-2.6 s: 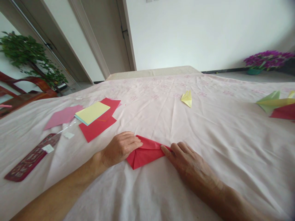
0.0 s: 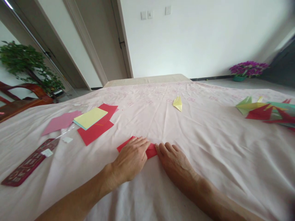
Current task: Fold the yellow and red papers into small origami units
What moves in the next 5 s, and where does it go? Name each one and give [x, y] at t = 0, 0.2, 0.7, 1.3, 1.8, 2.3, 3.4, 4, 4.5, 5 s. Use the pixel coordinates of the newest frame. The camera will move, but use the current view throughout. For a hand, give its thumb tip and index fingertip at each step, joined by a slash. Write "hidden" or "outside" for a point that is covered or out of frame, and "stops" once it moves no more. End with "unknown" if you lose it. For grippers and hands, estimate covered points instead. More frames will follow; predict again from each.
red origami paper sheet: [150, 151] [149, 152] [141, 152] [142, 150] [151, 159] [152, 159] [156, 158] [162, 162] [164, 164] [163, 164]
left hand: [147, 152]/[153, 143] [148, 162]/[149, 144] [134, 168]/[135, 145] [139, 163]/[137, 161] [153, 184]/[159, 186] [144, 156]/[147, 143] [142, 148]/[145, 140] [148, 151]/[153, 142] [149, 153]/[155, 143] [148, 149]/[152, 143]
right hand: [161, 156]/[158, 154] [162, 156]/[159, 153] [174, 156]/[163, 150] [165, 152]/[161, 142] [167, 152]/[160, 140] [167, 145]/[162, 136] [169, 139]/[169, 128] [171, 143]/[174, 128] [173, 145]/[170, 136] [172, 148]/[167, 139]

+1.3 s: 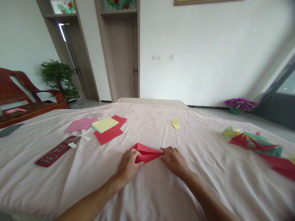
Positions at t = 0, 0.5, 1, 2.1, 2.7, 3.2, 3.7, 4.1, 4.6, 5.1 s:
red origami paper sheet: [146, 153] [152, 160] [152, 162] [155, 161] [160, 164] stops
left hand: [142, 162]/[141, 160] [152, 177]/[156, 178] [146, 158]/[149, 149] [145, 151]/[148, 147] [149, 155]/[154, 148] [151, 156]/[155, 150] [149, 153]/[153, 149] [149, 153]/[154, 149] [151, 153]/[155, 148] [150, 152]/[154, 145]
right hand: [163, 156]/[160, 149] [164, 157]/[159, 148] [164, 153]/[161, 146] [166, 148]/[166, 140] [167, 150]/[171, 141] [169, 150]/[167, 146] [168, 154]/[165, 149] [170, 153]/[164, 152] [169, 155]/[163, 150] [170, 156]/[160, 149]

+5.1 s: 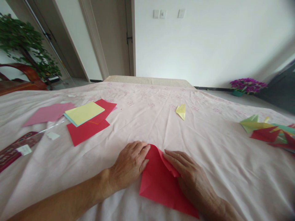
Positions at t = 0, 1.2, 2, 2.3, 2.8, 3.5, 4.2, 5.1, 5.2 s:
left hand: [146, 158]/[152, 148] [149, 145]/[150, 143] [148, 147]/[150, 149] [150, 152]/[150, 152] [150, 152]/[149, 154] [149, 150]/[150, 151] [151, 151]/[150, 150] [150, 149]/[151, 149] [150, 149]/[151, 148]
right hand: [178, 167]/[163, 154] [175, 167]/[161, 159] [180, 167]/[165, 157] [178, 167]/[169, 161] [174, 163]/[170, 163] [172, 168]/[169, 166] [173, 171]/[168, 169] [169, 176]/[163, 171] [168, 176]/[164, 172]

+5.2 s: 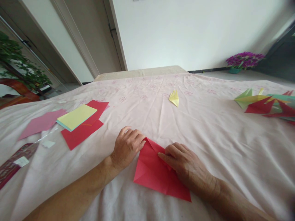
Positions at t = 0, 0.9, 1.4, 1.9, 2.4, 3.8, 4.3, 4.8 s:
left hand: [144, 140]/[144, 139] [138, 136]/[144, 135] [150, 151]/[153, 142] [151, 156]/[153, 141] [151, 158]/[151, 140] [148, 153]/[149, 138] [146, 153]/[155, 144] [146, 154]/[157, 147]
right hand: [163, 162]/[159, 160] [163, 163]/[161, 161] [163, 163]/[161, 161] [162, 162]/[161, 161] [163, 162]/[161, 161] [163, 163]/[160, 160] [164, 161]/[161, 159] [167, 165]/[166, 164]

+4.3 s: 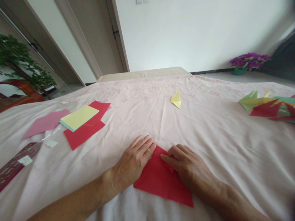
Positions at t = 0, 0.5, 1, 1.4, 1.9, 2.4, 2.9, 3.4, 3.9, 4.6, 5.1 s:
red origami paper sheet: [160, 176] [160, 175] [160, 176] [162, 174] [158, 177] [154, 173] stops
left hand: [147, 156]/[156, 146] [147, 157]/[158, 149] [150, 159]/[160, 152] [151, 162]/[159, 152] [146, 161]/[155, 156] [145, 138]/[145, 136] [143, 138]/[144, 138] [142, 136]/[144, 138] [141, 143]/[141, 145] [139, 143]/[147, 139] [142, 146]/[147, 141]
right hand: [166, 164]/[162, 162] [168, 168]/[167, 167] [166, 168]/[166, 168] [192, 187]/[178, 190] [157, 138]/[151, 133] [154, 143]/[147, 143] [155, 144]/[145, 142] [155, 144]/[145, 142] [152, 147]/[148, 146] [157, 146]/[145, 142] [158, 148]/[148, 150]

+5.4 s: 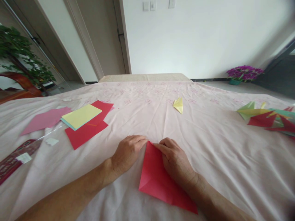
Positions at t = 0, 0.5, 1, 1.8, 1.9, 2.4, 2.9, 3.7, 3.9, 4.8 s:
red origami paper sheet: [159, 177] [159, 179] [161, 180] [163, 177] [167, 175] [157, 167] [141, 150] [157, 149] [159, 149] [160, 151]
left hand: [142, 144]/[148, 141] [144, 146]/[151, 142] [140, 169]/[155, 164] [151, 146]/[158, 154] [151, 143]/[155, 152] [164, 137]/[158, 127] [145, 137]/[153, 141] [158, 143]/[160, 143] [158, 143]/[160, 145] [157, 145]/[163, 147]
right hand: [163, 150]/[152, 147] [164, 152]/[153, 154] [168, 181]/[158, 155] [170, 186]/[161, 186] [182, 157]/[171, 157] [171, 164]/[164, 160] [180, 164]/[167, 159] [184, 168]/[172, 160] stops

